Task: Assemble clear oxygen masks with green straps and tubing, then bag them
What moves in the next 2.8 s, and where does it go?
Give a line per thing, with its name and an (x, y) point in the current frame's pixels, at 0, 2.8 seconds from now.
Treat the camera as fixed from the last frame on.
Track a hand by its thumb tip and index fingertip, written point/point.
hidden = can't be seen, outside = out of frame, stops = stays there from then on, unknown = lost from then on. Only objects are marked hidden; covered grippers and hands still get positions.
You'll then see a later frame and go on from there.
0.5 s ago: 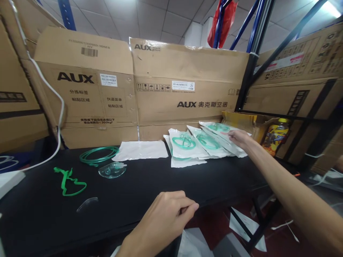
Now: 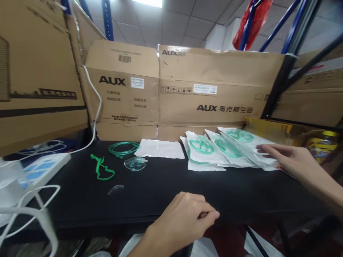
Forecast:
clear oxygen mask: (136, 163) (167, 180)
left hand: (214, 213)/(212, 226) (158, 178)/(156, 180)

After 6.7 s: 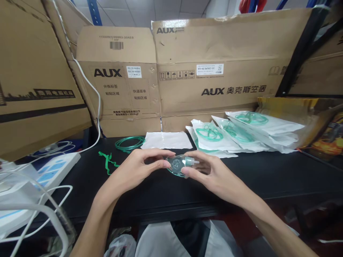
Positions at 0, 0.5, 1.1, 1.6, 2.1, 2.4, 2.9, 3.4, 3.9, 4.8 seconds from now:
clear oxygen mask: (178, 165) (181, 166) (185, 155) (189, 156) (192, 161) (195, 159) (193, 158) (193, 160) (195, 162) (185, 165)
thin metal nose clip: hidden hidden (176, 147) (183, 148) (184, 149) (185, 150) (187, 150) (188, 155) (190, 155) (186, 159)
left hand: (172, 164)/(175, 157) (173, 166)/(177, 158) (176, 148)/(174, 157) (180, 153)/(178, 160) (187, 160)/(191, 151) (190, 161)/(193, 151) (183, 158)/(189, 145) (186, 159)/(186, 153) (187, 160)/(183, 160) (187, 165)/(183, 166)
right hand: (183, 170)/(181, 159) (183, 172)/(180, 160) (186, 164)/(187, 149) (194, 156)/(192, 155) (188, 164)/(183, 156) (188, 162)/(184, 162) (195, 155)/(190, 152) (193, 158)/(191, 160) (194, 163)/(189, 162) (189, 166)/(190, 160)

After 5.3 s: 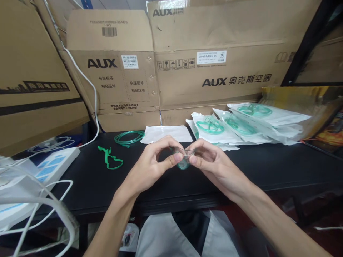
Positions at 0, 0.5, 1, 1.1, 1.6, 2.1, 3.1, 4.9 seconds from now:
clear oxygen mask: (183, 159) (185, 163) (185, 162) (185, 162) (186, 160) (187, 162) (186, 160) (178, 165)
thin metal nose clip: (185, 155) (185, 159) (185, 159) (186, 160) (186, 159) (187, 160) (186, 162) hidden
left hand: (186, 156)/(184, 159) (178, 157)/(187, 162) (180, 154)/(187, 161) (180, 154)/(185, 161) (179, 151)/(182, 159) (182, 158)/(184, 161) (185, 159)/(183, 162) (181, 161)/(179, 163)
right hand: (188, 159)/(190, 156) (192, 165)/(191, 159) (193, 155)/(190, 158) (193, 155)/(189, 158) (192, 154)/(188, 158) (192, 154)/(188, 157) (188, 164)/(188, 166) (182, 172)/(178, 134)

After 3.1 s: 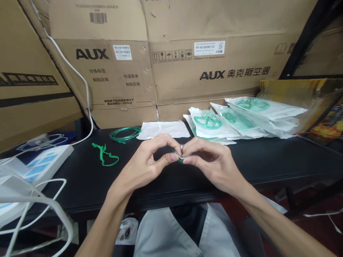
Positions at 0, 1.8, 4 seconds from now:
clear oxygen mask: (181, 155) (173, 160) (178, 158)
green elastic strap: (105, 155) (105, 155) (136, 171)
left hand: (181, 154)/(179, 157) (178, 157)/(175, 158) (150, 151)/(151, 150)
right hand: (184, 160)/(184, 161) (178, 167)/(172, 128) (213, 160)/(208, 126)

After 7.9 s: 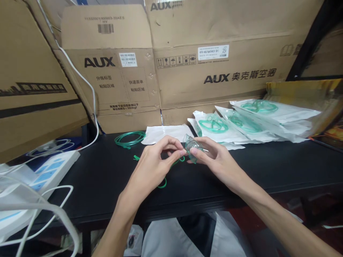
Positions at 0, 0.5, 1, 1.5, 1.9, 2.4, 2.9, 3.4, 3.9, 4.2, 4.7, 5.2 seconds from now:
clear oxygen mask: (192, 149) (190, 147) (193, 155) (186, 156) (174, 152) (177, 159) (195, 158) (200, 162) stops
green elastic strap: (163, 183) (173, 168) (183, 164) (181, 157) (183, 146) (179, 164) (177, 165) (173, 173) (175, 175) (174, 176) (174, 177) (176, 182)
left hand: (186, 151)/(183, 152) (187, 152)/(183, 147) (190, 154)/(193, 151) (187, 157)/(188, 152) (177, 153)/(177, 149) (180, 151)/(178, 153) (163, 142)/(164, 140) (154, 154)/(160, 145) (158, 154)/(162, 145) (159, 155)/(164, 150) (160, 158)/(173, 147) (164, 154)/(168, 153)
right hand: (191, 150)/(189, 142) (188, 154)/(189, 138) (193, 152)/(190, 157) (195, 151)/(193, 153) (209, 136)/(210, 140) (199, 146)/(197, 145) (191, 164)/(187, 144) (202, 171)/(191, 153) stops

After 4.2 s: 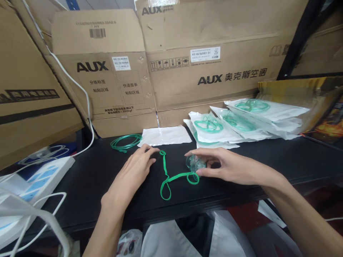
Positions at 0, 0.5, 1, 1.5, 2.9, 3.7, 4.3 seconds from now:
clear oxygen mask: (196, 163) (194, 165) (194, 164) (193, 153) (187, 161) (190, 162) (181, 161)
green elastic strap: (169, 178) (169, 180) (171, 185) (177, 180) (176, 190) (180, 165) (175, 159)
left hand: (155, 158)/(160, 152) (156, 161)/(168, 149) (160, 156)/(164, 155) (175, 153)/(174, 154) (177, 156)/(177, 160) (188, 159)/(183, 148) (179, 161)/(181, 155)
right hand: (198, 174)/(186, 155) (197, 175)/(185, 157) (196, 174)/(185, 156) (193, 163)/(188, 150) (194, 167)/(182, 157) (188, 153)/(186, 157) (194, 149)/(191, 154)

